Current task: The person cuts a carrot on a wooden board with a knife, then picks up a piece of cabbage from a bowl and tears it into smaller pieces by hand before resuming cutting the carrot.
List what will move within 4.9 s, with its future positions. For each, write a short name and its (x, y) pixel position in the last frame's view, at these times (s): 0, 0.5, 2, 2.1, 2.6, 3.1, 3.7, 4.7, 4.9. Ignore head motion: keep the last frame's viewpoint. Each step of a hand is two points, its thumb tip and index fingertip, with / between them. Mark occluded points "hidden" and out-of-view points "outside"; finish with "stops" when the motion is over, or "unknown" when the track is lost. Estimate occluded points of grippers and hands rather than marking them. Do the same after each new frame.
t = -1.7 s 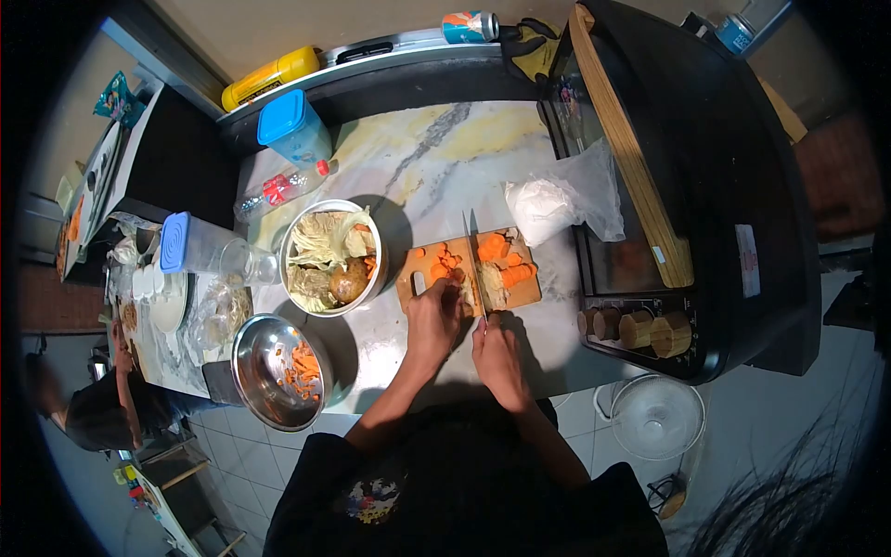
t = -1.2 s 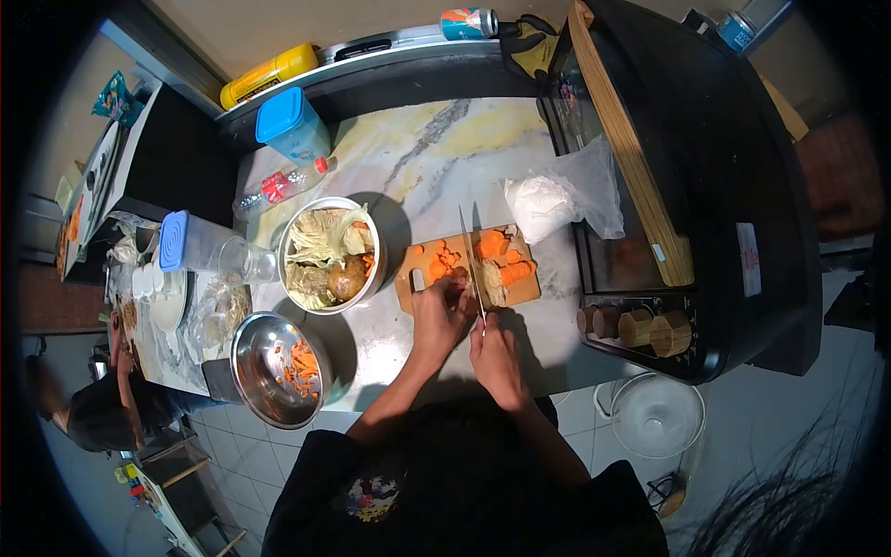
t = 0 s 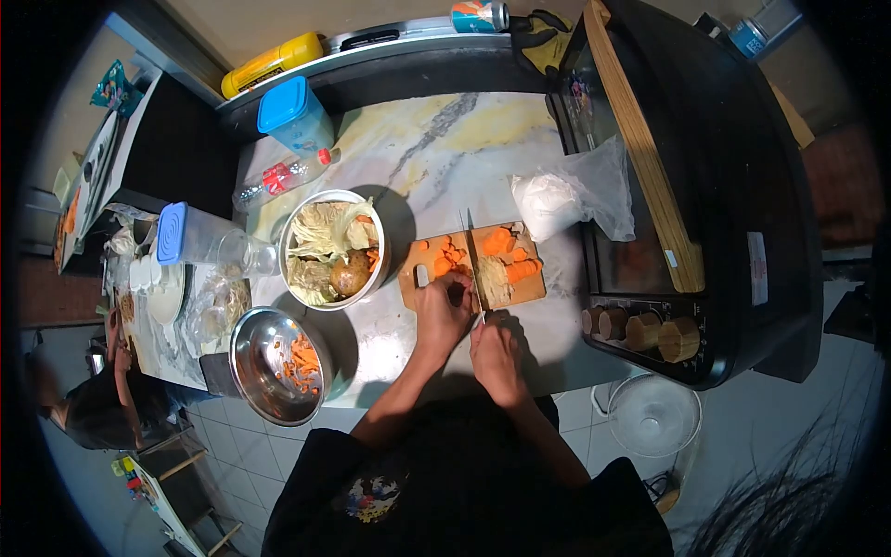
kitchen knife: (475, 272) (474, 269) (510, 291) (509, 288) (511, 282) (504, 285) (507, 287) (504, 283) (500, 277)
left hand: (464, 289)/(463, 284) (466, 289)/(465, 281) (478, 301)/(470, 278) (480, 300)/(472, 278) (481, 302)/(473, 276) (486, 303)/(476, 275) (488, 304)/(475, 272) stops
right hand: (477, 325)/(487, 329) (477, 323)/(485, 329) (517, 331)/(524, 332) (518, 330)/(525, 331) (519, 332)/(528, 325) (513, 331)/(521, 331) (515, 329)/(523, 328) (517, 326)/(524, 327) (514, 320)/(519, 325)

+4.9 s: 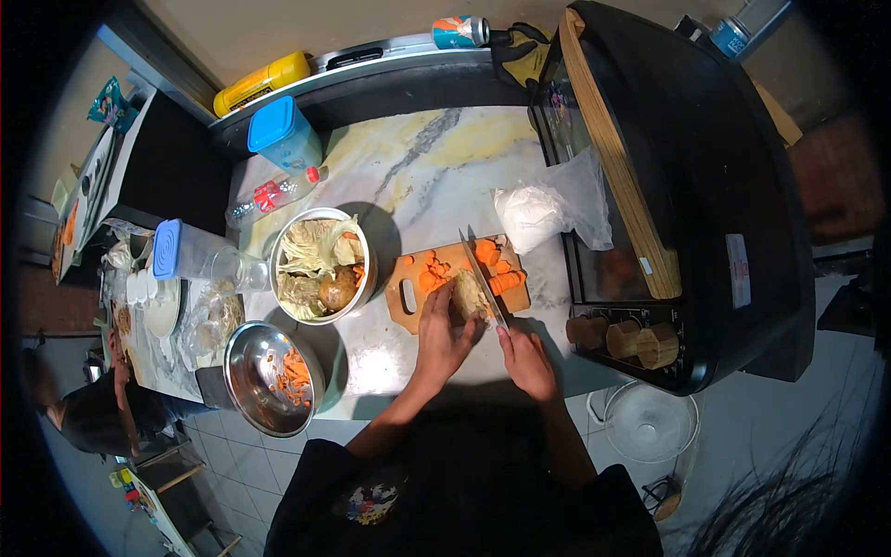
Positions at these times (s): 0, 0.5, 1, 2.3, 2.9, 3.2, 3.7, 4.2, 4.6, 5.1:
kitchen knife: (484, 290) (481, 290) (475, 287) (372, 243) (386, 248) (392, 248) (398, 248) (406, 254) (421, 256) (452, 265)
bunch of pale cabbage leaves: (469, 295) (465, 289) (464, 284) (339, 256) (340, 250) stops
small pale vegetable piece: hidden hidden hidden hidden hidden hidden hidden (321, 255) (321, 251) (374, 267)
left hand: (473, 316)/(455, 280) (478, 308)/(453, 275) (473, 304)/(453, 270) (357, 263)/(326, 237) (332, 256)/(323, 239) (324, 248)/(320, 251) (321, 245)/(323, 253) (299, 246)/(308, 255) (307, 252)/(321, 244) (363, 271)/(368, 250)
right hand: (499, 332)/(505, 336) (488, 339)/(490, 346) (483, 348)/(477, 346) (399, 289)/(409, 303) (409, 294)/(421, 307) (415, 295)/(428, 309) (420, 297)/(431, 311) (429, 303)/(439, 316) (444, 306)/(454, 321) (470, 315)/(479, 330)

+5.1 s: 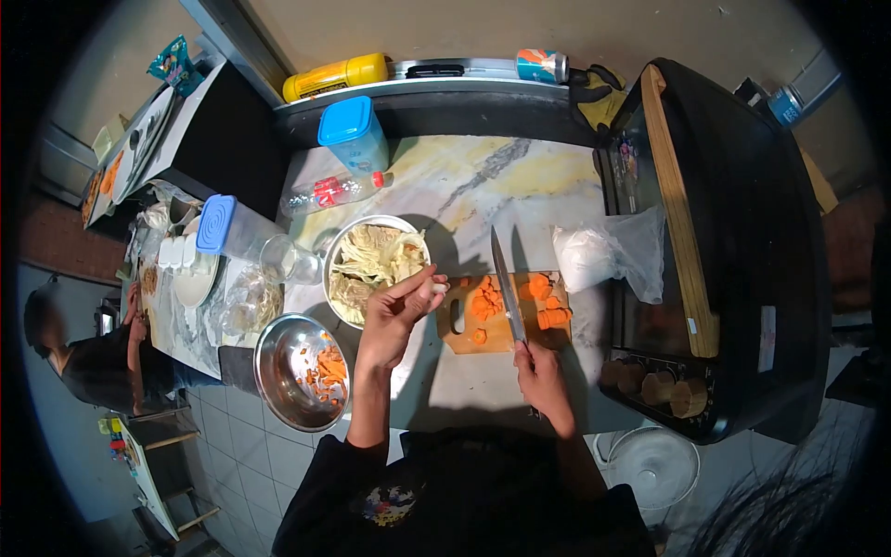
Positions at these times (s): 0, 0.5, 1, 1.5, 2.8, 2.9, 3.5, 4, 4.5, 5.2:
kitchen knife: (508, 294) (527, 306) (513, 303) (519, 306) (523, 307) (523, 308) (531, 316) (530, 318) (528, 318) (523, 321)
small pale vegetable piece: (439, 285) (424, 284) (380, 268) (391, 266) (389, 267) (384, 266) (473, 306) (515, 318) (513, 322) (512, 327)
left hand: (428, 288)/(434, 268) (429, 288)/(420, 263) (381, 267)/(382, 260) (392, 263)/(392, 264) (390, 266)/(386, 256) (384, 264)/(383, 255) (472, 310)/(472, 304) (511, 323)/(510, 316) (502, 336)/(509, 316) (505, 341)/(509, 321)
right hand: (518, 345)/(522, 360) (533, 353)/(532, 371) (522, 353)/(520, 366) (525, 356)/(524, 372) (527, 357)/(525, 370) (527, 358)/(526, 370) (537, 365)/(536, 376) (533, 370)/(536, 376) (532, 370)/(532, 374) (526, 372)/(529, 377)

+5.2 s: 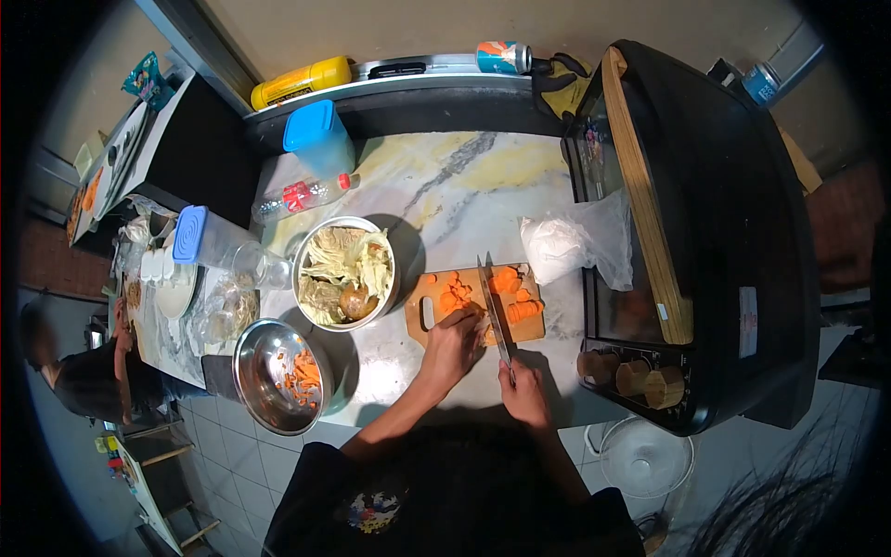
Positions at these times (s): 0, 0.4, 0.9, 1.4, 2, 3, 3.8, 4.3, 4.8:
kitchen knife: (494, 315) (502, 312) (501, 310) (501, 310) (497, 310) (490, 303) stops
right hand: (500, 367)/(504, 371) (505, 363)/(508, 368) (506, 362)/(509, 369) (504, 363)/(506, 367) (503, 362)/(507, 371) (495, 357)/(500, 354) (492, 360)/(503, 351) (493, 354)/(504, 339) (491, 353)/(504, 340)

